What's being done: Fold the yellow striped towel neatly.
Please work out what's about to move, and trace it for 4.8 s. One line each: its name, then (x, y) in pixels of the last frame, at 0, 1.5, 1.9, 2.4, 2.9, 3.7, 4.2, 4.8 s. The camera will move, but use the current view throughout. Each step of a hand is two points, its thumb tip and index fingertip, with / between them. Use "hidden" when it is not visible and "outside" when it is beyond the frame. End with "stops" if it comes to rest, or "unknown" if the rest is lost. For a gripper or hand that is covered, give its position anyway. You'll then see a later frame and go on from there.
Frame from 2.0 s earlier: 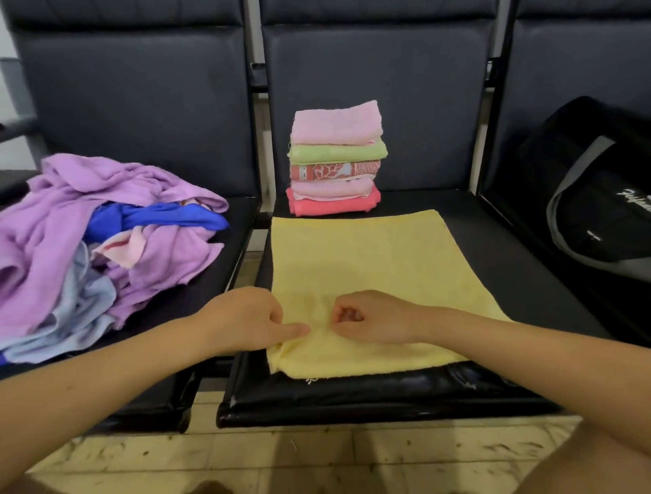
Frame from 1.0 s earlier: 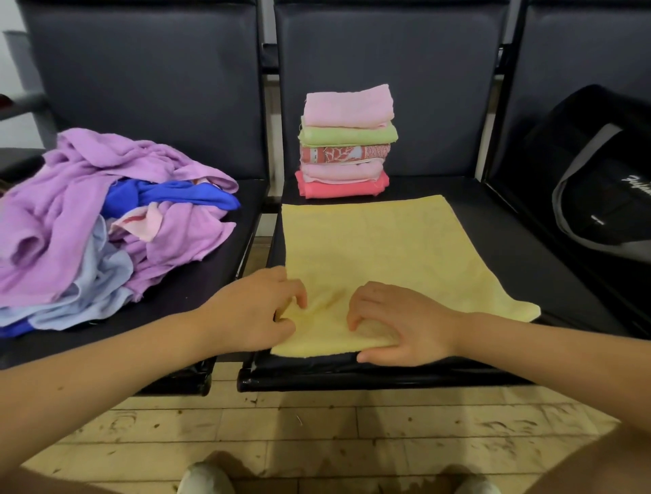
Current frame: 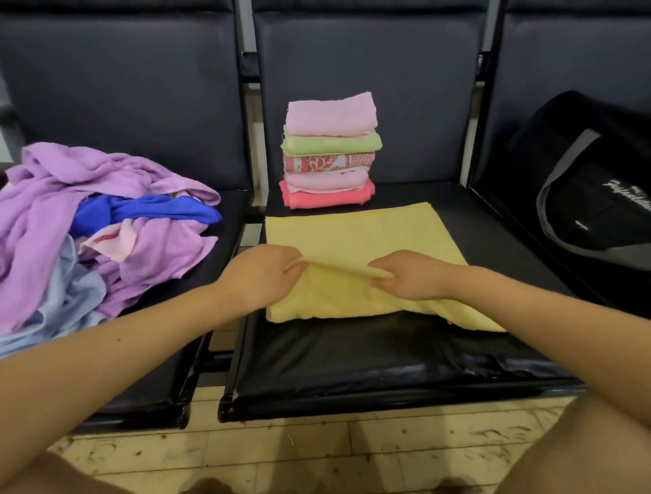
yellow striped towel: (358, 265) (362, 269) (363, 265) (361, 268) (328, 269) (364, 268) (354, 267) (352, 233)
left hand: (305, 256)/(292, 277) (279, 216)/(279, 222) (282, 212)/(288, 210) (283, 238)/(274, 235) (271, 242)/(269, 235) (317, 250)/(321, 253) (326, 243)/(324, 248) (331, 211)/(344, 231)
right hand: (368, 279)/(384, 286) (452, 233)/(448, 248) (450, 231)/(449, 245) (421, 263)/(433, 259) (346, 222)/(343, 235) (394, 238)/(401, 234) (370, 240)/(375, 246) (351, 222)/(347, 217)

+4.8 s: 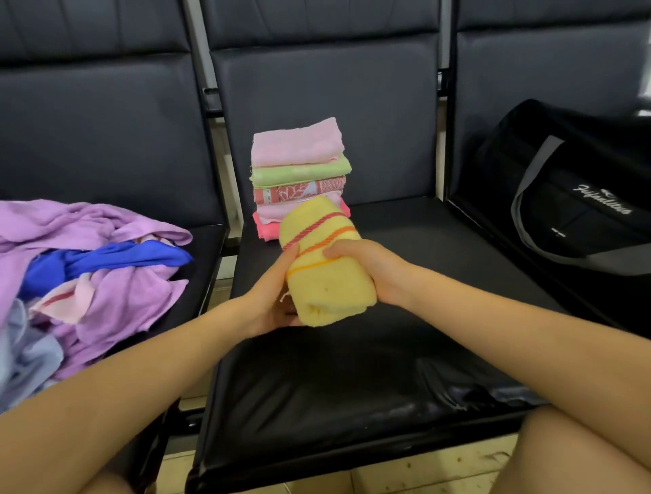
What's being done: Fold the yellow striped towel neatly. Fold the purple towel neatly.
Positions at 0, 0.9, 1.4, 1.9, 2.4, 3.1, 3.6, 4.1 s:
yellow striped towel: (325, 265) (291, 127) (288, 133) (293, 131) stops
purple towel: (31, 229) (31, 229) (31, 229) (31, 229) (2, 294) (38, 210) (303, 165) (335, 268)
left hand: (301, 244)/(318, 261) (256, 135)/(221, 113) (248, 126)/(250, 144) (87, 197)/(91, 187) outside outside (214, 66)/(257, 97) (279, 196)/(294, 206)
right hand: (322, 254)/(319, 248) (328, 114)/(339, 86) (322, 116)/(330, 101) (206, 214)/(199, 205) (17, 219)/(51, 194) (10, 63)/(4, 83) outside (398, 197)/(385, 202)

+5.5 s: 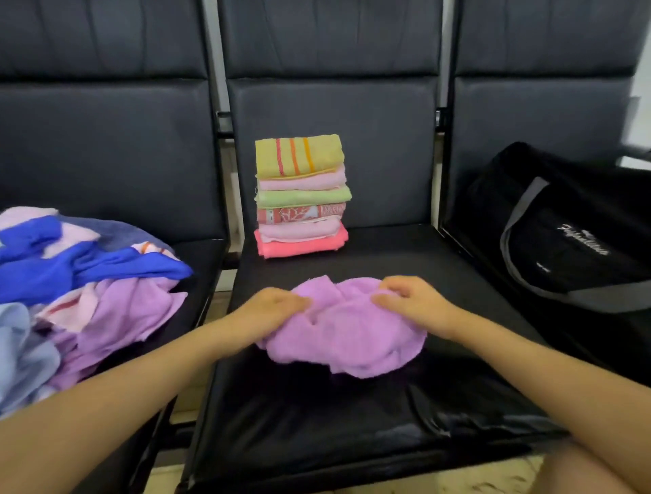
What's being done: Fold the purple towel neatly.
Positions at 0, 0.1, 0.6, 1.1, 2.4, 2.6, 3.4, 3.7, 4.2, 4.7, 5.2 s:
purple towel: (344, 328) (342, 355) (341, 354) (342, 358) (352, 300) (355, 301) (360, 308) (370, 284) (362, 300) (360, 298) (351, 301)
left hand: (316, 294)/(305, 319) (324, 357)/(302, 378) (311, 338)/(297, 334) (314, 336)/(296, 336) (293, 242)/(296, 251) (288, 251)/(286, 267) (285, 312)/(284, 331) (260, 245)/(273, 250) (306, 287)/(292, 311) (328, 330)/(322, 324) (270, 223)/(284, 229)
right hand: (372, 296)/(384, 310) (367, 335)/(398, 350) (385, 338)/(403, 337) (379, 349)/(406, 344) (415, 242)/(430, 236) (422, 256)/(435, 251) (404, 340)/(405, 338) (449, 254)/(443, 251) (415, 290)/(430, 292) (392, 356)/(390, 347) (453, 255)/(437, 252)

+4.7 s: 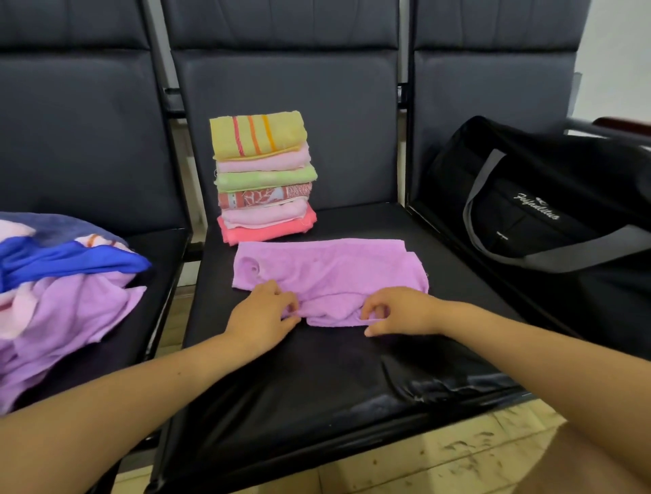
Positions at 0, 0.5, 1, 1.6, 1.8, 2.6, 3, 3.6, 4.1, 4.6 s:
purple towel: (331, 277) (321, 276) (321, 311) (308, 311) (306, 311) (316, 317) (309, 315) (304, 323) (318, 311) (319, 312)
left hand: (301, 313)/(294, 308) (230, 204)/(245, 209) (262, 302)/(264, 295) (274, 285)/(274, 297) (268, 298)/(275, 290) (257, 259)/(260, 269) (248, 253)/(245, 263) (263, 257)/(262, 257) (258, 260)/(256, 259) (276, 261)/(268, 264)
right hand: (365, 333)/(364, 324) (420, 228)/(404, 226) (396, 279)/(412, 293) (342, 289)/(351, 300) (350, 313)/(345, 303) (345, 277)/(378, 290) (392, 300)/(412, 305) (356, 296)/(366, 286) (380, 275)/(385, 268) (390, 276)/(396, 268)

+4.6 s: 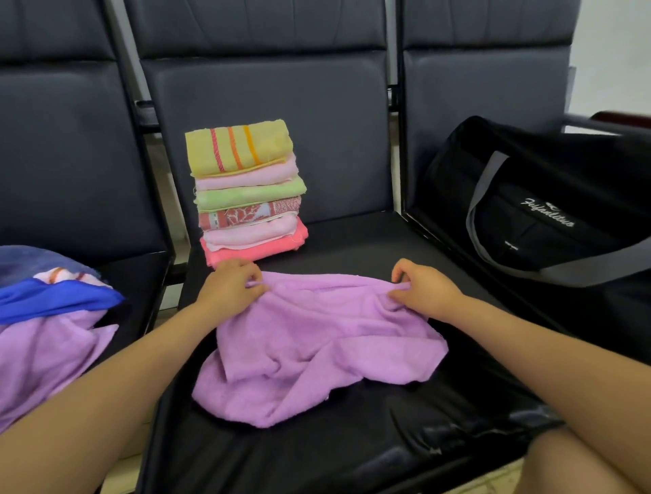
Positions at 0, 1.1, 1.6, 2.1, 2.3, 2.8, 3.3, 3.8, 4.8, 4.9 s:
purple towel: (315, 339) (316, 322) (282, 236) (320, 279) (315, 334) (313, 357) (316, 363) (310, 347) (300, 364) (300, 365)
left hand: (265, 284)/(256, 288) (219, 244)/(219, 263) (95, 86)/(83, 119) (95, 4)/(111, 7) (182, 183)/(200, 184) (204, 246)/(213, 250) (214, 266)/(197, 257) (192, 361)/(175, 380) (158, 433)/(158, 421) (159, 456)/(161, 431)
right hand: (391, 295)/(396, 286) (400, 255)/(417, 272) (401, 98)/(391, 96) (446, 4)/(436, 1) (415, 153)/(419, 170) (387, 248)/(371, 246) (334, 269)/(333, 242) (237, 462)/(244, 430) (246, 453)/(245, 424) (248, 453)/(244, 423)

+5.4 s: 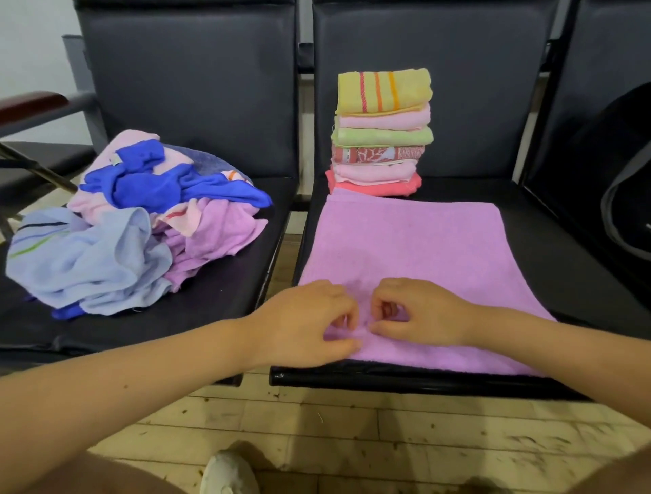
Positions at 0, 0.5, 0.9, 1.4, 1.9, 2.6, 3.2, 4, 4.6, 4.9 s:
purple towel: (417, 273) (419, 261) (413, 252) (414, 253) (423, 278) (411, 266) (406, 263) (380, 262) (415, 266) (410, 262)
left hand: (358, 344)/(353, 326) (378, 293)/(373, 292) (356, 236)/(349, 236) (329, 225)/(332, 232) (349, 238)/(344, 241) (326, 210)/(329, 203) (326, 242)/(320, 235) (325, 238)/(318, 212) (359, 242)/(361, 224) (353, 235)/(362, 232)
right hand: (368, 328)/(377, 320) (393, 329)/(409, 323) (460, 266)/(483, 273) (501, 249)/(485, 251) (519, 248)/(521, 262) (492, 233)/(507, 216) (490, 248)/(492, 253) (423, 239)/(429, 244) (448, 238)/(461, 244) (431, 213)/(425, 224)

